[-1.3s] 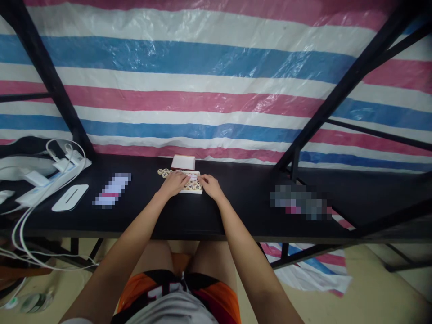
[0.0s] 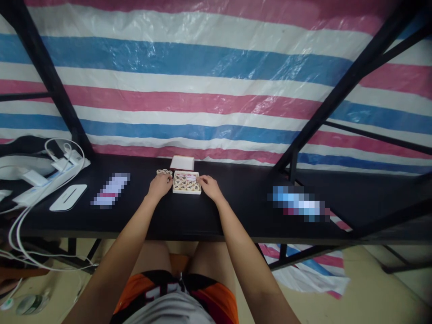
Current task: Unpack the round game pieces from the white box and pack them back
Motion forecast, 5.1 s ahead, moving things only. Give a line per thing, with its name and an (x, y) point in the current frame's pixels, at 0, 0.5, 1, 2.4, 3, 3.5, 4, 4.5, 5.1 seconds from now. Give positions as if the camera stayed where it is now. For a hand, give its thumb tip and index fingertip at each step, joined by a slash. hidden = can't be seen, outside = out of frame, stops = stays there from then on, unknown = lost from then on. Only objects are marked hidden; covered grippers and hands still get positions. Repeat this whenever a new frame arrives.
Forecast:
round wooden game piece: (170, 180) (169, 180) (167, 179) (184, 179) hidden hidden hidden hidden hidden
left hand: (172, 179)/(172, 182) (172, 183)/(170, 181) (170, 183)/(169, 180) (189, 182)/(185, 181) (190, 182)/(191, 179) (174, 179)/(175, 180) (175, 180)/(176, 181) (178, 179)/(179, 179) (175, 178)/(177, 177)
right hand: (199, 179)/(196, 181) (199, 179)/(197, 181) (199, 179)/(197, 181) (192, 182)/(187, 178) (190, 182)/(187, 178) (196, 180)/(196, 179) (195, 180)/(193, 180) (193, 181)/(190, 181) (196, 179)/(190, 178)

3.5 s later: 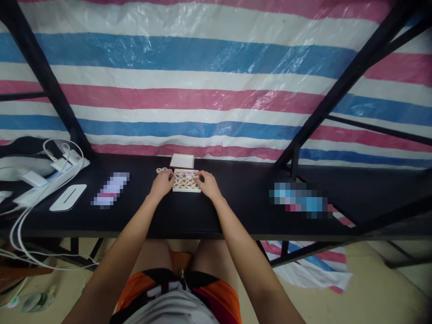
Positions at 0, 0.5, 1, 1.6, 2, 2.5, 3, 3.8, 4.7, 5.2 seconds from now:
round wooden game piece: hidden hidden hidden hidden hidden (167, 176) (182, 179) hidden hidden hidden
left hand: (174, 178)/(174, 179) (175, 179)/(176, 180) (177, 178)/(178, 177) (175, 177)/(177, 175) (167, 178)/(168, 173) (166, 177)/(167, 174) (186, 183)/(187, 178) (173, 177)/(175, 174) (168, 178)/(172, 176) (170, 180)/(171, 177)
right hand: (196, 178)/(196, 177) (195, 178)/(193, 179) (193, 179)/(190, 179) (196, 177)/(190, 176) (201, 175)/(197, 175) (200, 176)/(196, 177) (190, 180)/(185, 175) (199, 177)/(198, 175) stops

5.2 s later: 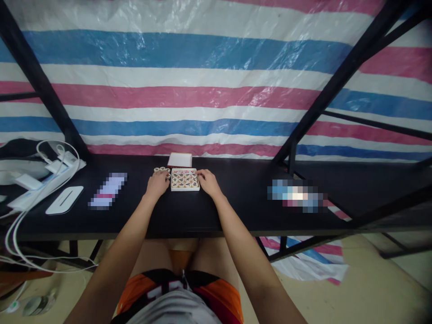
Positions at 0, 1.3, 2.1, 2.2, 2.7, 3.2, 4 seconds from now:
round wooden game piece: (156, 169) (156, 169) (156, 169) (156, 169) (157, 171) (157, 172) (183, 177)
left hand: (167, 180)/(169, 177) (175, 172)/(178, 170) (180, 175)/(180, 173) (179, 174)/(179, 172) (170, 171)/(169, 170) (160, 176)/(159, 172) (185, 179)/(181, 180)
right hand: (201, 176)/(194, 174) (198, 176)/(195, 175) (197, 176)/(194, 175) (197, 176)/(194, 175) (197, 176)/(194, 175) (197, 176)/(194, 175) (190, 178)/(184, 173)

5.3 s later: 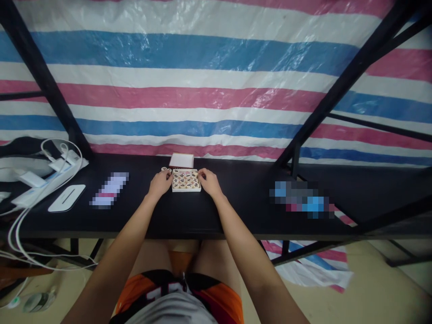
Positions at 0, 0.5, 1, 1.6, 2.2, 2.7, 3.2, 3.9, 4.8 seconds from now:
round wooden game piece: (164, 169) (164, 169) (164, 169) (164, 169) (164, 169) (164, 169) (163, 169) (161, 170) (180, 173)
left hand: (172, 176)/(172, 177) (173, 177)/(173, 178) (174, 177)/(174, 176) (173, 178)/(174, 177) (173, 178)/(174, 177) (172, 178)/(174, 177) (164, 169)/(166, 165) (165, 171)/(164, 171) (182, 173)/(183, 174)

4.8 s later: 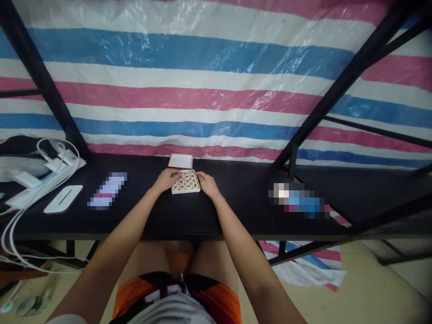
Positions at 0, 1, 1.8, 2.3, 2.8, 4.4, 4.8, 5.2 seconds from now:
white box tray: (186, 182) (184, 182) (181, 184) (181, 185) (179, 185) stops
box lid, yellow printed top and white inside: (180, 161) (180, 161) (180, 161) (180, 161) (180, 161) (180, 161) (178, 163) (171, 164)
round wooden game piece: hidden hidden (164, 171) (181, 172) hidden hidden hidden hidden
left hand: (181, 174)/(182, 175) (167, 175)/(170, 171) (169, 172)/(168, 171) (183, 176)/(184, 175) (182, 175)/(183, 177) (169, 167)/(170, 171) (169, 166)/(169, 173) (161, 170)/(161, 170)
right hand: (200, 176)/(193, 174) (194, 175)/(189, 174) (195, 175)/(190, 176) (191, 178)/(188, 179) (191, 177)/(188, 180) (195, 175)/(192, 180) stops

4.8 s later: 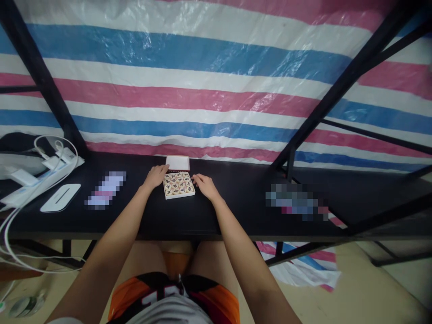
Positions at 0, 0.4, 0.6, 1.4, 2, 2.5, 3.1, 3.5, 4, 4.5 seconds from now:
box lid, yellow printed top and white inside: (178, 163) (171, 164) (169, 165) (176, 163) (177, 177) (179, 185) (179, 186) (179, 185) (182, 182) (186, 174)
left hand: (169, 166)/(168, 173) (161, 169)/(160, 170) (159, 172)/(161, 169) (164, 172)/(167, 164) (167, 177)/(173, 171) (167, 176)/(173, 176) (179, 183)/(177, 176) (165, 171)/(159, 176) (176, 180)/(171, 182) (181, 177)/(179, 170)
right hand: (194, 175)/(191, 181) (194, 176)/(191, 181) (194, 176)/(191, 181) (194, 176)/(191, 182) (195, 175)/(193, 182) (193, 175)/(190, 181) (189, 182)/(190, 180) (189, 182)/(190, 180) (190, 180)/(192, 179) (191, 177)/(198, 164)

